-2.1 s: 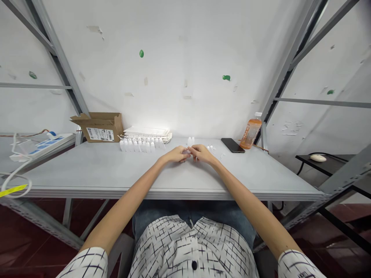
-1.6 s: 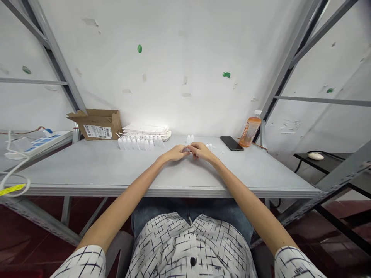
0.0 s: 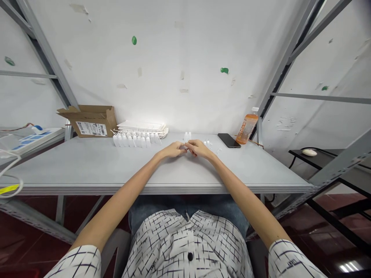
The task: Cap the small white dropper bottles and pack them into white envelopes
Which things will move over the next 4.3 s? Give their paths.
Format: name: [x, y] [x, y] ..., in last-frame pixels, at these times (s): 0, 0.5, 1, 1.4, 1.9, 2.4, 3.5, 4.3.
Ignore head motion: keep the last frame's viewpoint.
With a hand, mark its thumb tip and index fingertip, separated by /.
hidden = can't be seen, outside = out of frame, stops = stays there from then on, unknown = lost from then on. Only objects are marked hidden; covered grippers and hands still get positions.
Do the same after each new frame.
small white dropper bottle: [184, 148] [185, 149] [185, 147] [184, 146] [181, 142] [180, 140] [185, 144] [185, 143]
left hand: [188, 152]/[188, 153] [188, 152]/[189, 152] [189, 149]/[190, 149] [187, 147]/[187, 149] [188, 133]/[185, 140] [186, 134]/[183, 140] [191, 144]/[188, 149] [191, 141]/[190, 145]
right hand: [184, 143]/[190, 150] [184, 144]/[191, 151] [185, 142]/[191, 150] [185, 138]/[193, 149] [188, 134]/[187, 148] [185, 142]/[186, 142] [189, 135]/[190, 138] [192, 140]/[194, 143]

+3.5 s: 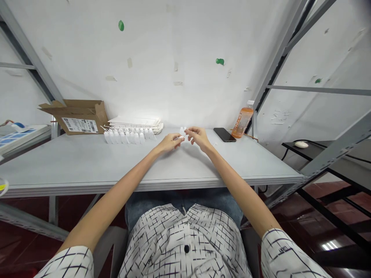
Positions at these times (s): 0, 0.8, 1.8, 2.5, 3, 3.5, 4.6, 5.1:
left hand: [186, 139]/[183, 144] [186, 136]/[185, 140] [183, 140]/[182, 142] [181, 143]/[182, 147] [180, 145]/[181, 148] [180, 145]/[182, 147] [180, 140]/[180, 142] [180, 141]/[181, 143]
right hand: [184, 130]/[185, 133] [187, 135]/[189, 138] [185, 137]/[187, 140] [185, 142]/[188, 144] [185, 145]/[189, 145] [184, 145]/[188, 146] [183, 140]/[183, 142] [182, 141]/[183, 143]

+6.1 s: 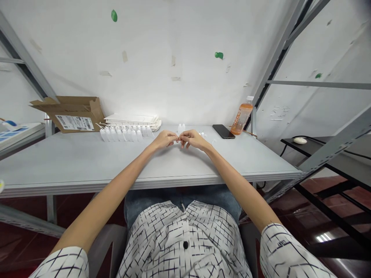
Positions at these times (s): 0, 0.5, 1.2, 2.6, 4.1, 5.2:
left hand: [178, 139]/[177, 143] [178, 140]/[176, 145] [177, 140]/[177, 145] [176, 135]/[175, 143] [177, 135]/[177, 141] [180, 134]/[183, 135]
right hand: [179, 138]/[180, 142] [178, 139]/[179, 144] [179, 141]/[178, 144] [177, 137]/[176, 140] [179, 135]/[179, 137] [181, 134]/[180, 132]

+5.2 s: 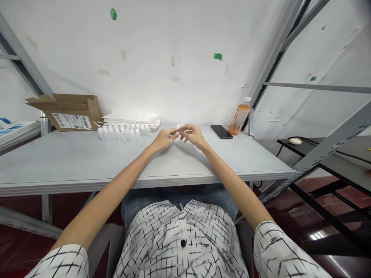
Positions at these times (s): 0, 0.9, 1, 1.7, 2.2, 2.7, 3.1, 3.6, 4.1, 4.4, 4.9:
small white dropper bottle: [175, 136] [174, 139] [175, 139] [175, 140] [177, 139] [177, 138] [178, 138] [179, 137] [174, 138] [173, 139] [152, 136]
left hand: [178, 134]/[181, 135] [175, 136]/[175, 136] [176, 135]/[176, 134] [173, 136]/[171, 137] [176, 139]/[173, 140] [177, 139]/[173, 141] [178, 138]/[174, 140] [178, 137]/[174, 138] [172, 131]/[172, 132] [158, 122]/[159, 124] [127, 114]/[129, 119]
right hand: [179, 133]/[178, 131] [176, 141]/[177, 143] [174, 140]/[176, 143] [179, 140]/[179, 141] [181, 133]/[181, 134] [182, 134]/[182, 134] [183, 133]/[183, 133] [183, 132]/[183, 132] [175, 143]/[176, 144] [173, 144]/[174, 144] [152, 140]/[154, 138]

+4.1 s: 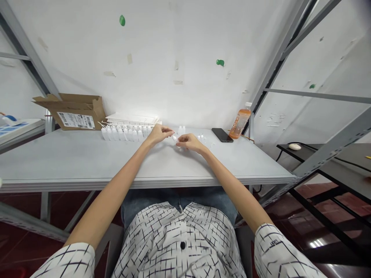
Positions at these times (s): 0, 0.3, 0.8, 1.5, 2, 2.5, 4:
small white dropper bottle: [176, 140] [174, 141] [153, 137] [146, 135] hidden hidden [152, 134]
left hand: [174, 133]/[174, 134] [161, 124]/[161, 126] [131, 115]/[132, 119] [135, 115]/[135, 121] [152, 122]/[150, 131] [161, 128]/[157, 136] [182, 133]/[179, 124]
right hand: [177, 145]/[177, 145] [175, 145]/[175, 145] [154, 141]/[156, 140] [146, 138]/[150, 137] [157, 141]/[166, 142] [183, 136]/[180, 136] [187, 140]/[182, 143]

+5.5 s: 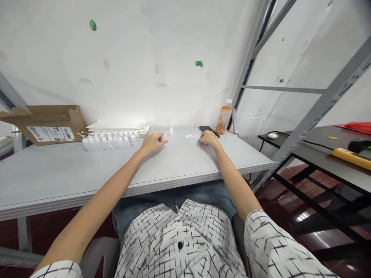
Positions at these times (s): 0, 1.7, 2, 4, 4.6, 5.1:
small translucent dropper cap: [199, 142] [169, 138] stops
right hand: [201, 141]/[200, 140] [169, 137]/[169, 138] [168, 137]/[168, 138] [170, 142]/[170, 141] stops

